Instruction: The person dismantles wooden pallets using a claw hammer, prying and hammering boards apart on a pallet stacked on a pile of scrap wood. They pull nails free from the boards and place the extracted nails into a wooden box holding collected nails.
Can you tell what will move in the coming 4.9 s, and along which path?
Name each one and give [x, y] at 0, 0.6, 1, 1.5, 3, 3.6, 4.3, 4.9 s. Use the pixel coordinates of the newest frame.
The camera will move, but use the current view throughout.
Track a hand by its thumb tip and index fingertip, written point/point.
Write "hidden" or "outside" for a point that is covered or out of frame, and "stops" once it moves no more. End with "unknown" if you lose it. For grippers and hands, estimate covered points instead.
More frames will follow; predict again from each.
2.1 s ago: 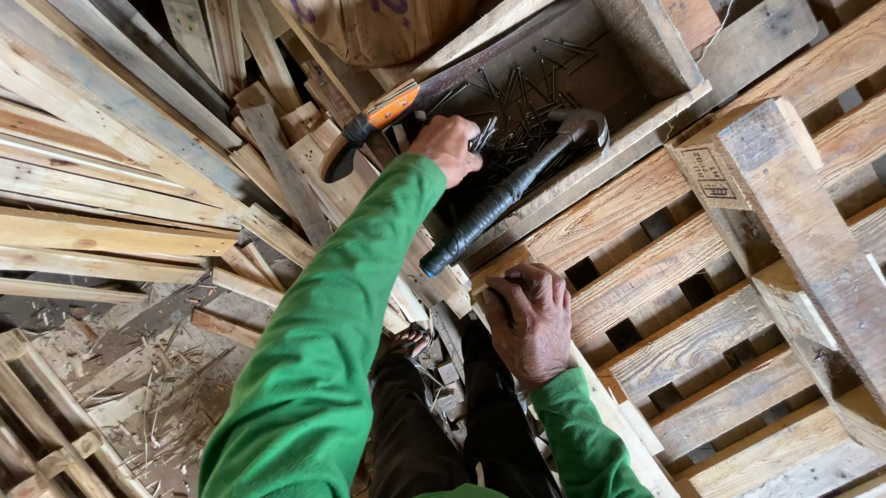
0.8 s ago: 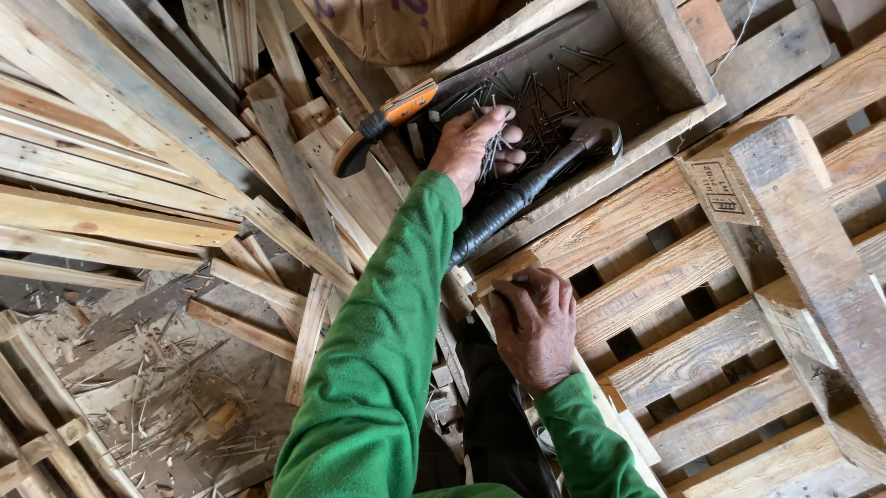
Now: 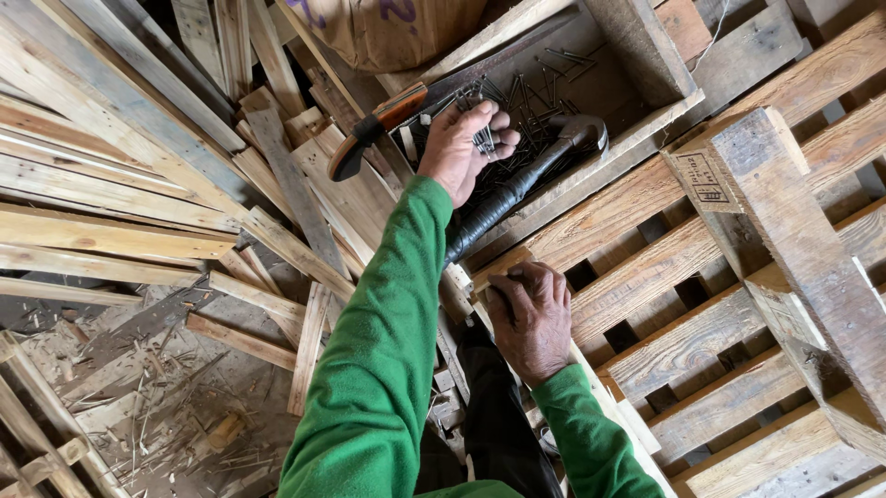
claw hammer with black handle: [523, 180] [523, 180] [523, 180] [523, 180] [593, 219] outside outside outside
handful of nails: [479, 122] [483, 196] [475, 101] [466, 144] [470, 306] [523, 422] outside outside
left hand: [486, 101]/[491, 111] [482, 154]/[510, 162] [495, 89]/[499, 92] [454, 92]/[462, 87] [463, 288]/[473, 268] [540, 405]/[541, 400] outside outside
right hand: [491, 295]/[493, 279] [491, 298]/[497, 275] [498, 281]/[501, 265] [493, 281]/[495, 265] [554, 289]/[555, 304] outside outside outside

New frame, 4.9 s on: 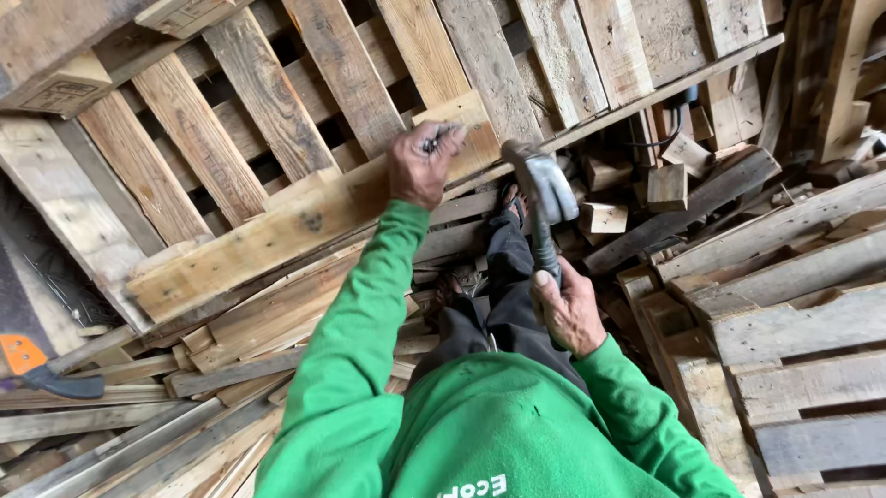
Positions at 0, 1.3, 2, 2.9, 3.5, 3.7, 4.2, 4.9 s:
claw hammer with black handle: [541, 228] [543, 201] outside [544, 179] [541, 192] [545, 199] [557, 195] [536, 200]
handful of nails: [435, 141] [461, 134] [410, 108] [406, 104] [429, 147] [420, 147] [419, 155] [431, 125]
left hand: [464, 128]/[460, 134] [498, 144]/[490, 131] [418, 91]/[417, 87] [418, 89]/[421, 82] [410, 117]/[418, 103] [411, 121]/[424, 109] [409, 114]/[414, 131] [456, 117]/[452, 109]
right hand: [538, 272]/[536, 281] [540, 248]/[538, 261] [854, 451]/[734, 316] [546, 236]/[549, 254] [542, 238]/[542, 253] [535, 238]/[538, 254] [543, 234]/[544, 256] [540, 242]/[541, 257]

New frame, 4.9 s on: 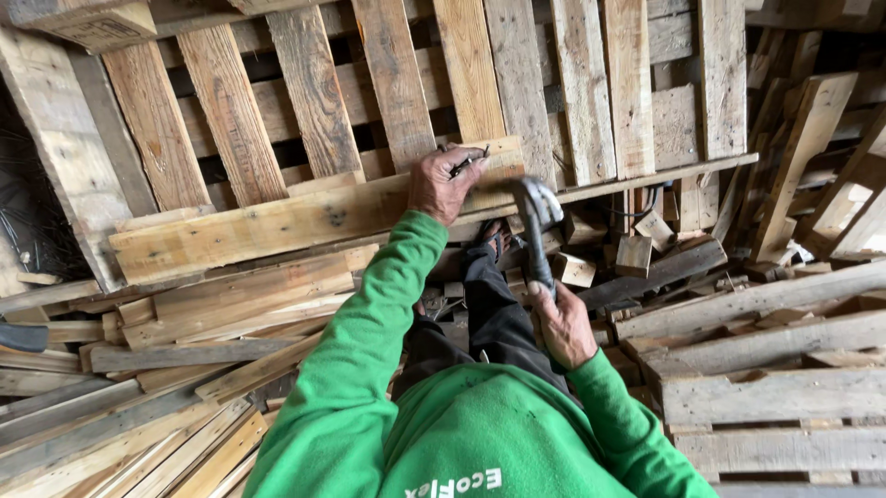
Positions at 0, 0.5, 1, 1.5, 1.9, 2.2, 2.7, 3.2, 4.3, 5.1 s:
claw hammer with black handle: [536, 249] [578, 222] [584, 213] [565, 213] [534, 230] [707, 172] [457, 227] [328, 218] [200, 205] [168, 101]
handful of nails: [461, 163] [466, 167] [425, 116] hidden hidden hidden hidden [115, 241] [143, 231] [231, 244]
left hand: [486, 162]/[483, 154] [485, 163]/[482, 152] [433, 109]/[425, 94] [423, 110]/[421, 108] [430, 112]/[424, 95] [422, 103]/[413, 82] [311, 254]/[317, 247] [98, 222]/[104, 213] [146, 210]/[134, 203] [220, 222]/[224, 224]
right hand: [535, 288]/[531, 301] [570, 267]/[558, 281] [578, 270]/[568, 282] [567, 260]/[562, 278] [536, 250]/[534, 260] [624, 267]/[606, 273] [446, 266]/[462, 284] [339, 256]/[353, 267] [227, 234]/[263, 226] [208, 150]/[253, 188]

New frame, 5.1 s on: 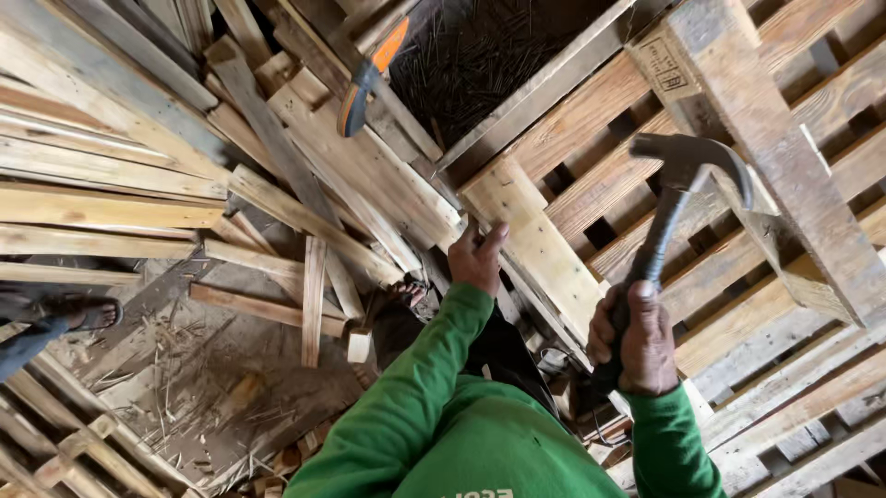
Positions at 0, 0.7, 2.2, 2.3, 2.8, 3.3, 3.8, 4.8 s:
claw hammer with black handle: [659, 235] [620, 267] [658, 181] outside outside [831, 144] [601, 188] [552, 319]
handful of nails: [478, 235] [481, 232] hidden hidden hidden hidden hidden [476, 256]
left hand: [503, 229]/[485, 212] [502, 225]/[487, 210] [438, 191]/[447, 204] [440, 192]/[444, 204] [442, 193]/[445, 194] [446, 196]/[451, 193] [445, 190]/[451, 188] [467, 223]/[477, 223]
right hand: [641, 290]/[605, 311] [624, 304]/[594, 331] [644, 263]/[633, 277] [803, 276]/[764, 279] [760, 265]/[741, 264] [744, 263]/[713, 264] [614, 254]/[607, 252] [543, 357]/[535, 375]

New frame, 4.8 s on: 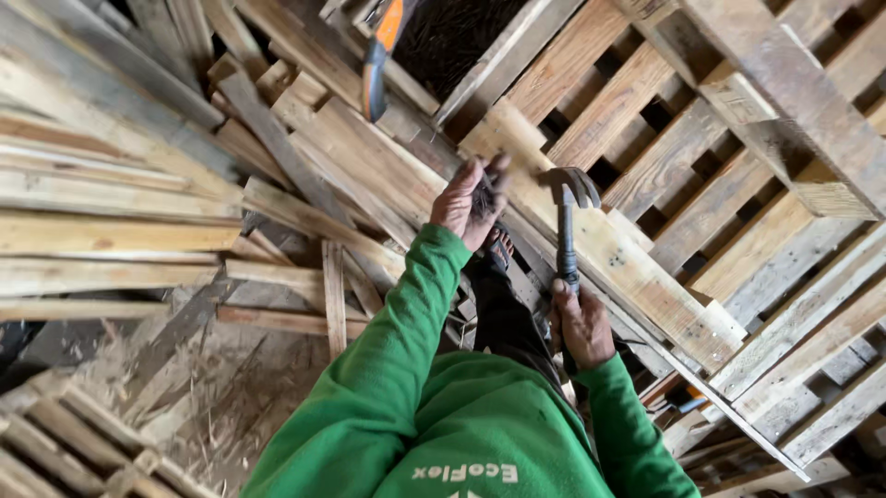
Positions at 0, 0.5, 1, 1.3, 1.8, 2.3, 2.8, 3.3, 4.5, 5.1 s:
claw hammer with black handle: [566, 249] [562, 244] [554, 256] [556, 255] [565, 258] [560, 249] [555, 248] [558, 249] [551, 252] [551, 229]
handful of nails: [485, 194] [464, 174] [458, 70] [467, 79] [480, 93] [494, 108] [477, 130] [477, 159] stops
left hand: [471, 162]/[481, 163] [458, 146]/[476, 147] [484, 47]/[484, 48] [488, 3]/[481, 17] unknown
right hand: [563, 284]/[558, 307] [555, 276]/[547, 299] [548, 285]/[542, 304] [551, 287]/[546, 309] [563, 287]/[553, 308] [555, 282]/[545, 303] [544, 285]/[537, 305] [546, 288]/[541, 304] [540, 285]/[538, 299] [549, 278]/[544, 296]

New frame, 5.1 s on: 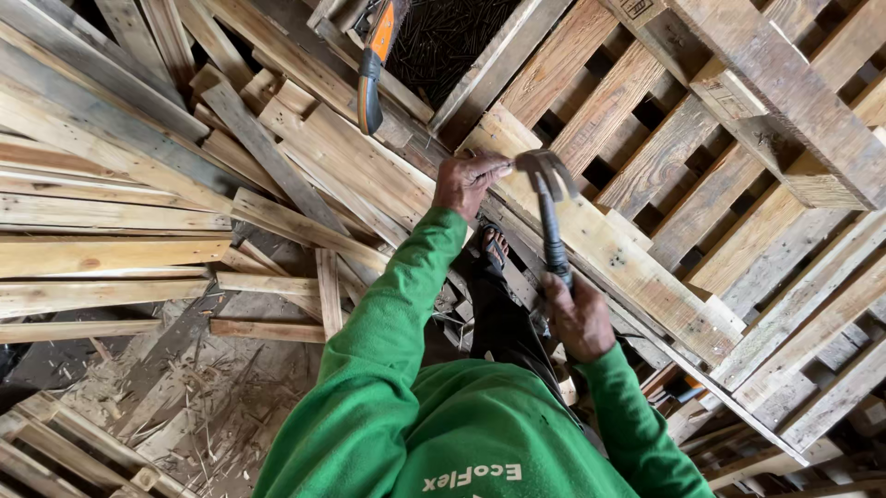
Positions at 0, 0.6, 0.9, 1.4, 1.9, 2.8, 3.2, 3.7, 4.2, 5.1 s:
claw hammer with black handle: [551, 232] [625, 214] [812, 347] [842, 274] [683, 248] [567, 229] [585, 309] [623, 361] [610, 352] [586, 352]
handful of nails: [478, 166] hidden hidden hidden hidden hidden hidden [539, 278] [580, 296] [592, 232]
left hand: [506, 167]/[508, 156] [465, 78]/[464, 75] [467, 79]/[465, 76] [464, 75]/[459, 69] [462, 74]/[457, 70] [456, 65]/[449, 61] [451, 74]/[450, 88] [546, 258]/[561, 254] [589, 274]/[594, 274] [616, 233]/[611, 234]
right hand: [551, 282]/[547, 300] [610, 276]/[589, 285] [707, 315]/[670, 288] [814, 318]/[748, 300] outside/[842, 310] [555, 278]/[552, 294] [569, 362]/[554, 373] [601, 390]/[574, 402] [591, 382]/[568, 394] [569, 377]/[553, 386]

